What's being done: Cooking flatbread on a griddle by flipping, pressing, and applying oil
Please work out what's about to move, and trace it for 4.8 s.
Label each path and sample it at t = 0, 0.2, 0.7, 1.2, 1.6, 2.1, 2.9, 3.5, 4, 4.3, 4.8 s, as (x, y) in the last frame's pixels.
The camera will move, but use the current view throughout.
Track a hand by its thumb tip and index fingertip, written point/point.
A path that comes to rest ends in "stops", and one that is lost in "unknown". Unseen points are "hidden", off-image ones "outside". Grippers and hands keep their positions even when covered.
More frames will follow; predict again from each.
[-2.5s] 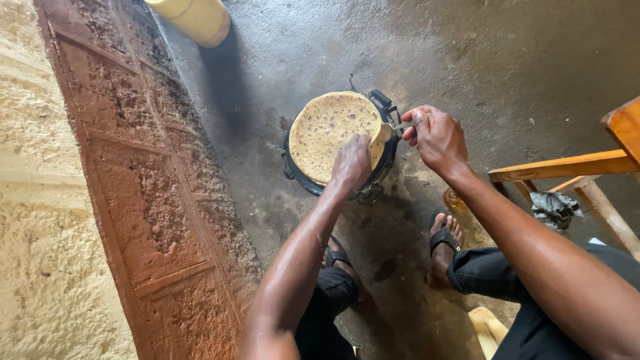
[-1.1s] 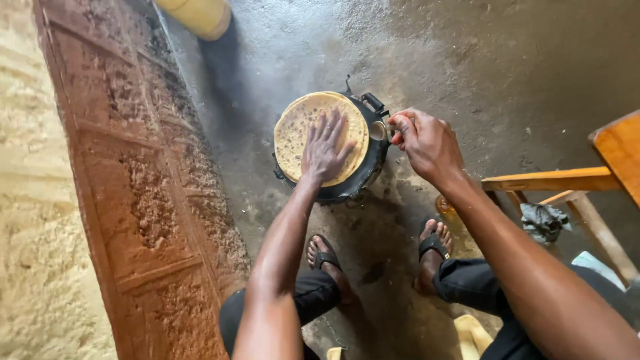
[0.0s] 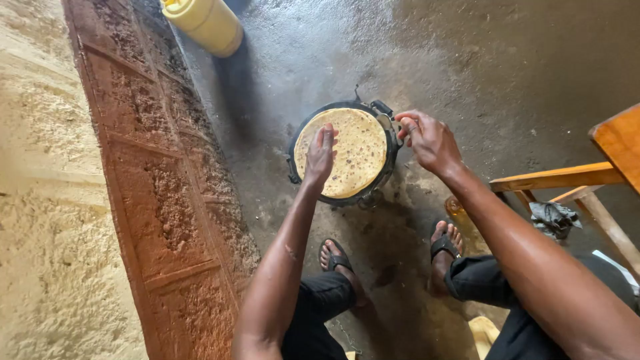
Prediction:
metal spoon: (391, 124) (400, 135) (353, 137) (356, 144) (379, 138) (369, 121) (386, 160) (352, 154) (379, 156) (385, 158) (389, 153)
stack of browned flatbreads: (342, 152) (342, 152) (318, 157) (330, 155) (339, 153) (325, 153) (315, 154) (261, 202) (308, 123) (331, 142) (334, 146)
single pale flatbread: hidden hidden hidden hidden hidden (353, 151) (348, 149) (314, 155) (351, 180) (351, 180) hidden
left hand: (330, 127)/(333, 129) (324, 127)/(329, 129) (302, 139)/(307, 144) (337, 137)/(335, 139) (320, 126)/(335, 132) (329, 144)/(325, 146) (318, 140)/(316, 143) (265, 184)/(261, 180) (314, 160)/(327, 149) (336, 181)/(347, 168) (345, 189)/(350, 176)
right hand: (406, 120)/(398, 121) (426, 116)/(412, 124) (376, 133)/(363, 137) (376, 137)/(366, 140) (397, 127)/(383, 131) (385, 118)/(376, 121) (376, 159)/(382, 158) (376, 170)/(375, 170) (396, 159)/(394, 161) (397, 160)/(392, 158) (400, 154)/(396, 153)

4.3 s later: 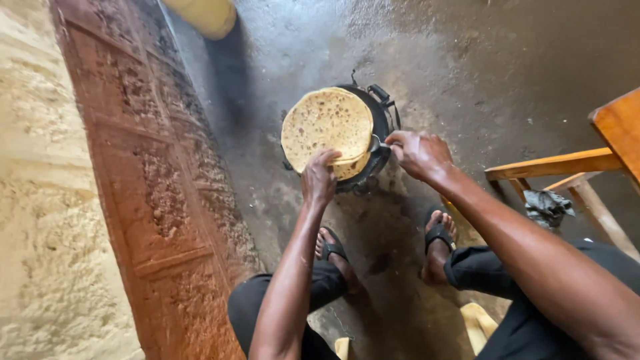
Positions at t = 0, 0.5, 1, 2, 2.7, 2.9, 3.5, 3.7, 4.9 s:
metal spoon: (380, 145) (384, 140) (384, 127) (387, 98) (395, 113) (396, 107) (339, 116) (395, 93) hidden
oil bottle with red cap: (446, 202) (446, 202) (446, 202) (446, 202) (446, 202) (446, 202) (446, 202) (446, 202) (436, 154)
stack of browned flatbreads: (326, 127) (328, 132) (328, 134) (328, 135) (333, 135) (331, 129) (317, 138) (321, 135) (322, 135)
left hand: (330, 167)/(341, 154) (338, 176)/(344, 162) (361, 140)/(359, 122) (358, 139)/(357, 113) (364, 126)/(351, 104) (360, 123)/(349, 104) (322, 118)/(321, 120) (326, 126)/(325, 126) (336, 136)/(327, 125)
right hand: (392, 147)/(386, 145) (395, 141)/(391, 140) (401, 132)/(395, 130) (405, 111)/(398, 106) (412, 100)/(402, 103) (410, 103)/(401, 103) (380, 103)/(362, 112) (451, 51)/(430, 70) (421, 160)/(436, 148)

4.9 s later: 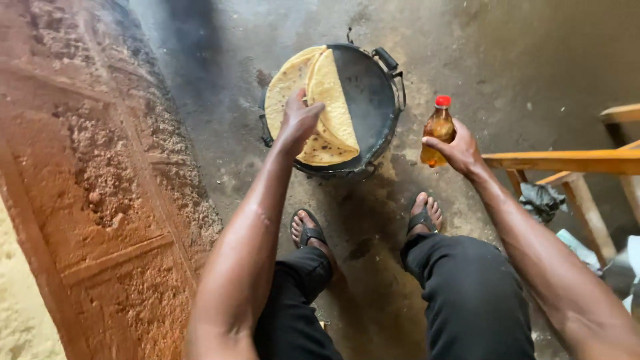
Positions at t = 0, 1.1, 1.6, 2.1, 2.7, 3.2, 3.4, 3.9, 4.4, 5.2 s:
oil bottle with red cap: (437, 135) (388, 114) (409, 10) outside outside outside outside outside outside outside
stack of browned flatbreads: (310, 106) (314, 107) (322, 106) (330, 106) (318, 105) (324, 107) (317, 102) stops
left hand: (327, 109)/(316, 93) (330, 100)/(326, 81) (353, 104)/(357, 85) (362, 103)/(354, 70) (346, 83)/(321, 62) (358, 90)/(337, 61) (351, 84)/(326, 58) (341, 83)/(314, 61) (363, 98)/(345, 66) (355, 98)/(339, 68)
right hand: (418, 140)/(434, 127) (377, 127)/(416, 98) (369, 43)/(417, 5) (386, 19)/outside (390, 18)/outside (390, 14)/outside (382, 20)/outside (373, 22)/outside (386, 18)/outside (390, 19)/outside

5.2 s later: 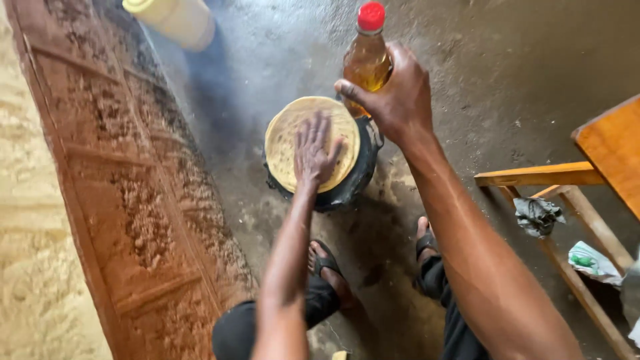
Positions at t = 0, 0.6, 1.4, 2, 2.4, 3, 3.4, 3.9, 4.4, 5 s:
metal spoon: hidden hidden hidden hidden hidden hidden (503, 115) (437, 117) (458, 121) (445, 134)
oil bottle with red cap: (366, 62) (371, 61) (372, 62) (375, 58) (373, 63) (382, 79) (407, 149) (424, 189) (419, 196) (411, 204)
left hand: (341, 137)/(325, 114) (355, 147)/(342, 118) (345, 142)/(329, 114) (347, 142)/(330, 116) (346, 148)/(329, 119) (334, 124)/(323, 99) (396, 121)/(391, 112) (461, 205)/(450, 180) (439, 216)/(430, 197) (376, 180)/(364, 156)
right hand: (338, 85)/(371, 63) (338, 81)/(373, 61) (340, 84)/(374, 64) (340, 81)/(371, 60) (342, 81)/(372, 61) (356, 110)/(385, 74) (397, 126)/(402, 119) (348, 108)/(349, 100) (374, 86)/(386, 63) (365, 75)/(362, 101)

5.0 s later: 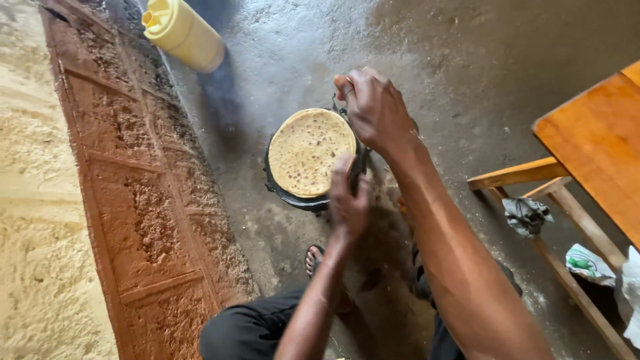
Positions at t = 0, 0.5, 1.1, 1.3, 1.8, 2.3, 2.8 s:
metal spoon: (414, 126) (346, 102) (343, 113) (348, 111) (354, 127) (358, 128) (342, 125)
left hand: (362, 176)/(350, 154) (343, 148)/(334, 121) (341, 140)/(322, 122) (342, 146)/(327, 122) (289, 142)/(282, 133) (297, 140)/(301, 139) (295, 147)/(292, 146)
right hand: (340, 75)/(341, 99) (333, 76)/(346, 107) (334, 87)/(342, 111) (340, 89)/(349, 113) (352, 105)/(359, 124) (376, 101)/(369, 114) (357, 111)/(351, 119)

